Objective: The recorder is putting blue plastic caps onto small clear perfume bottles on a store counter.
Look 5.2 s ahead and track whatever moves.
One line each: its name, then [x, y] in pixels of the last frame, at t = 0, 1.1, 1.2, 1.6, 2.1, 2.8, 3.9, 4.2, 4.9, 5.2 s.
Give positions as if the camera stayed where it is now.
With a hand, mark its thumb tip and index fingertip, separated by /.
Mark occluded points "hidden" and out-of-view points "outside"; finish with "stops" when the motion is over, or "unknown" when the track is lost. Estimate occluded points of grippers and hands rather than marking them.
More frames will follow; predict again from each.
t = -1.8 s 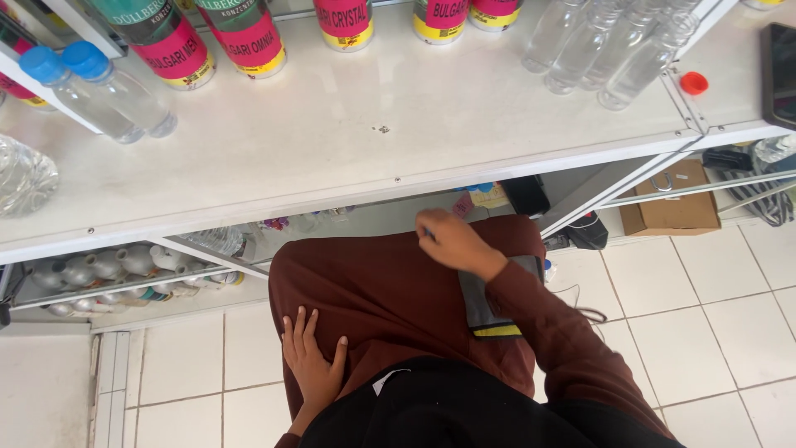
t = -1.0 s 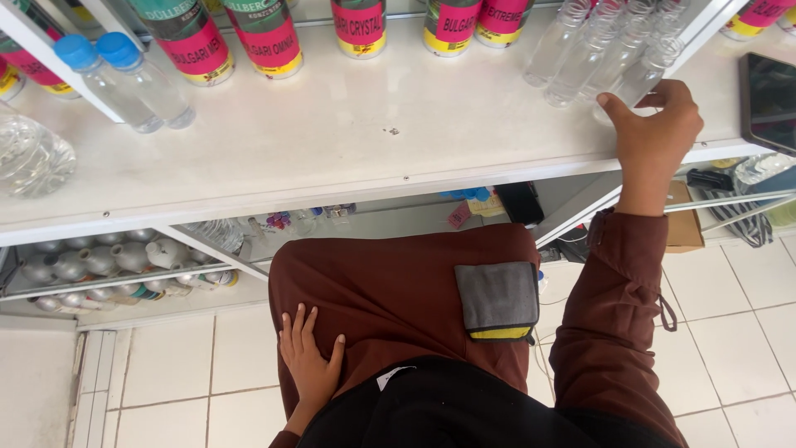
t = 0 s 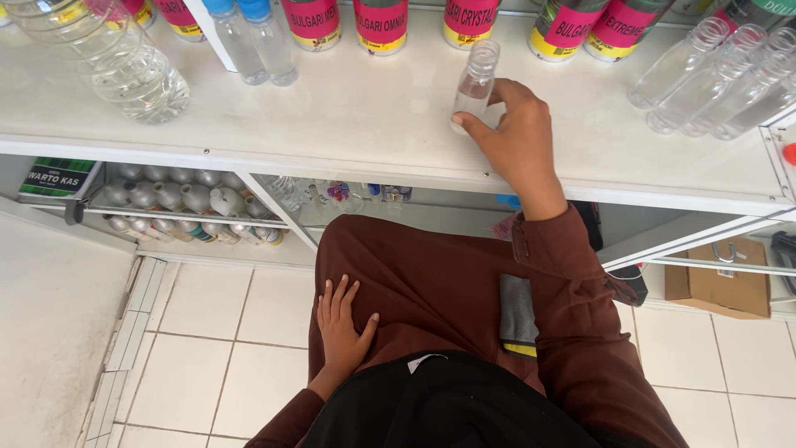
small clear plastic bottle: [474, 87] [466, 90] [466, 90] [463, 89] [467, 91] [452, 90] [448, 87] [444, 90] [392, 70] [326, 54]
blue plastic bottle cap: hidden [506, 32] [487, 38] [477, 40] [477, 48] [467, 45] [463, 42] [463, 44] [396, 27] [326, 8]
right hand: [457, 119]/[480, 94] [498, 50]/[520, 22] [482, 54]/[501, 21] [466, 58]/[480, 23] [483, 23]/[474, 33] [466, 40]/[462, 33] [458, 42]/[465, 31] [444, 44]/[469, 36] [382, 95]/[397, 56] [326, 84]/[333, 35]

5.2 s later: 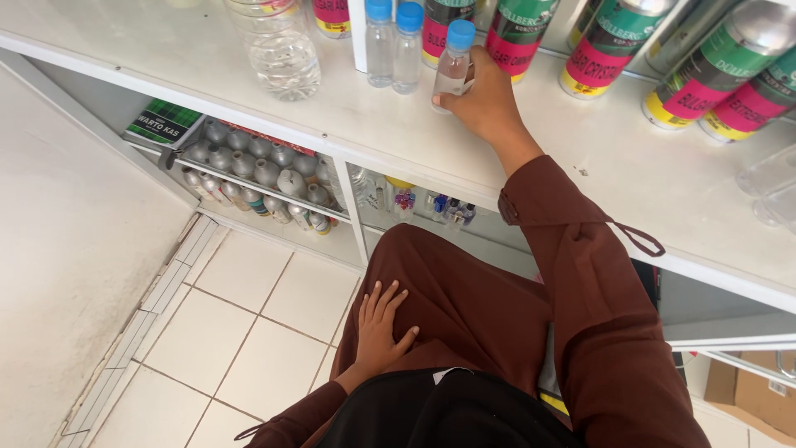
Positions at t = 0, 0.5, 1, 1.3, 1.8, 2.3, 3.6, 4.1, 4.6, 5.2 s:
small clear plastic bottle: [450, 75] [437, 66] [436, 66] [445, 69] hidden hidden [445, 76] stops
blue plastic bottle cap: [460, 34] [445, 26] [446, 24] [456, 31] hidden hidden hidden hidden [446, 35] [446, 35]
blue plastic bottle cap: hidden hidden hidden hidden hidden hidden hidden [642, 259] [600, 192] [600, 192]
left hand: [415, 327]/[404, 292] [415, 329]/[404, 294] [414, 327]/[404, 292] [413, 327]/[404, 292] [422, 324]/[411, 290] [425, 325]/[414, 291] [405, 225]/[404, 217] [431, 82]/[428, 108] [441, 91]/[439, 116] [438, 89]/[435, 115]
right hand: [438, 101]/[458, 59] [434, 92]/[447, 59] [430, 92]/[449, 60] [442, 82]/[472, 54] [529, 266]/[533, 266] [622, 283]/[630, 269] [601, 279]/[614, 269] [628, 267]/[662, 250] [613, 205]/[667, 172] outside

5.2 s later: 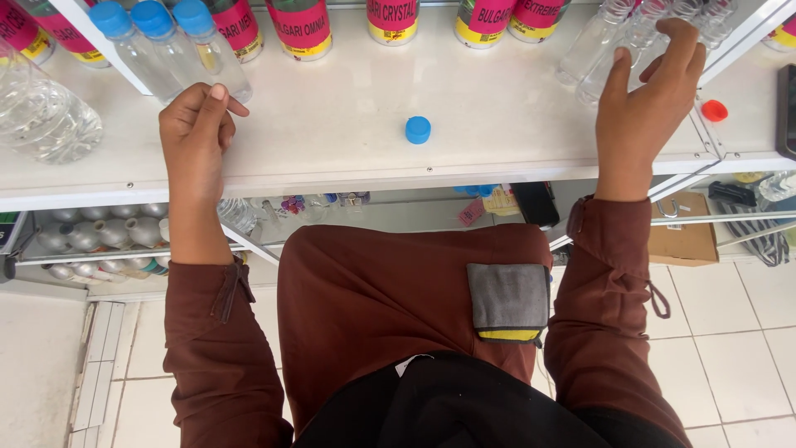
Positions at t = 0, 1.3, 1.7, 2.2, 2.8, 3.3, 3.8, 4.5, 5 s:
small clear plastic bottle: [614, 62] [414, 98] [413, 93] [400, 94] [400, 94] [400, 94] [400, 94] [399, 98] [393, 96]
blue plastic bottle cap: [418, 129] [418, 129] [418, 129] [360, 135] [349, 151] [429, 45] [425, 49] [417, 53] [410, 52]
right hand: [621, 66]/[659, 30] [417, 82]/[430, 72] [423, 82]/[434, 69] [358, 146]/[351, 122] [349, 166]/[333, 134] [419, 60]/[426, 23] [443, 30]/[428, 3] [408, 20]/[395, 25] [428, 30]/[394, 50]

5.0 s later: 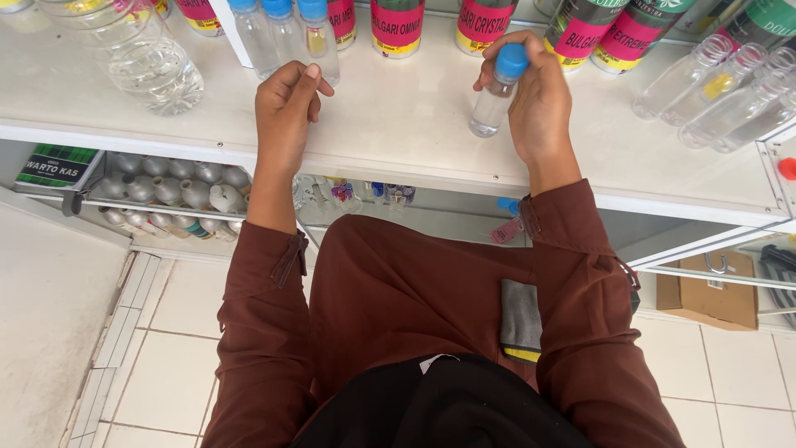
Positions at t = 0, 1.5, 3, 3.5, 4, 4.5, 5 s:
small clear plastic bottle: [495, 98] [374, 60] [364, 62] stops
blue plastic bottle cap: [511, 60] [378, 14] hidden hidden hidden hidden [361, 19]
blue plastic bottle cap: hidden hidden hidden hidden hidden [515, 229] [465, 239]
left hand: [314, 66]/[321, 93] [265, 62]/[281, 94] [252, 79]/[270, 105] [230, 81]/[247, 98] [224, 83]/[244, 101] [237, 76]/[253, 109] [238, 69]/[254, 102]
right hand: [540, 40]/[497, 55] [378, 82]/[390, 46] [377, 83]/[394, 54] [486, 230]/[489, 228] [540, 226]/[550, 211] [518, 233]/[520, 227] [469, 253]/[454, 234]

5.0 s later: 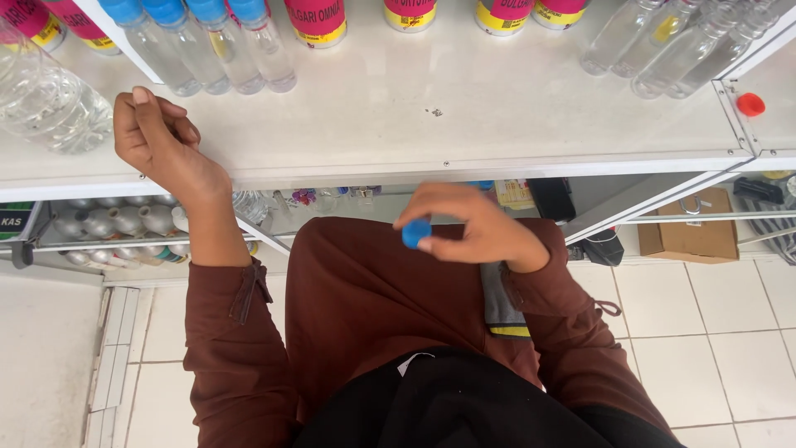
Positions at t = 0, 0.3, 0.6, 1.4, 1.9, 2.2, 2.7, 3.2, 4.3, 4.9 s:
small clear plastic bottle: [617, 36] [617, 36] [617, 36] [604, 45] [506, 72] [471, 75] [464, 74] [464, 74] [465, 81] [464, 82]
blue plastic bottle cap: [415, 233] [437, 126] [441, 109] [441, 109] [441, 109] [441, 109] [429, 115] [477, 92] [485, 31] [479, 34]
left hand: [136, 90]/[165, 122] [139, 93]/[168, 123] [146, 91]/[174, 122] [147, 92]/[176, 122] [151, 97]/[179, 126] [149, 96]/[177, 126] [149, 93]/[178, 124] [147, 99]/[176, 129] [149, 91]/[176, 121] [153, 93]/[179, 120]
right hand: [420, 247]/[402, 230] [436, 144]/[429, 108] [446, 117]/[451, 74] [609, 18]/outside [507, 56]/[529, 36] [462, 65]/[491, 32] [432, 128]/[437, 124] [464, 109]/[480, 91] [475, 41]/outside [485, 6]/[464, 28]

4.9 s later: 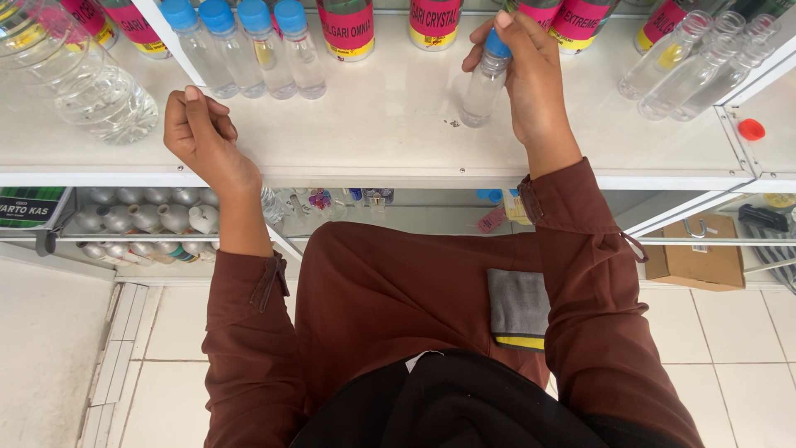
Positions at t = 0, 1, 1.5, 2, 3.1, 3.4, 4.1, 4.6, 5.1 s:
small clear plastic bottle: [483, 88] [484, 94] [488, 95] [483, 93] [474, 87] [466, 86] [412, 76] [330, 60] [328, 62]
blue plastic bottle cap: [499, 44] [498, 54] [507, 57] [495, 54] [491, 45] [481, 44] [418, 35] [326, 16] [323, 17]
left hand: [189, 88]/[210, 115] [188, 92]/[213, 120] [190, 89]/[212, 117] [188, 92]/[212, 120] [365, 108]/[353, 104] [447, 121]/[420, 62] [233, 80]/[243, 101] [128, 85]/[170, 129] [133, 87]/[173, 127]
right hand: [506, 18]/[484, 38] [505, 25]/[478, 30] [510, 26]/[493, 40] [510, 27]/[489, 34] [472, 91]/[482, 45] [468, 103]/[477, 52] [405, 97]/[425, 60] [328, 81]/[339, 36] [324, 80]/[336, 39]

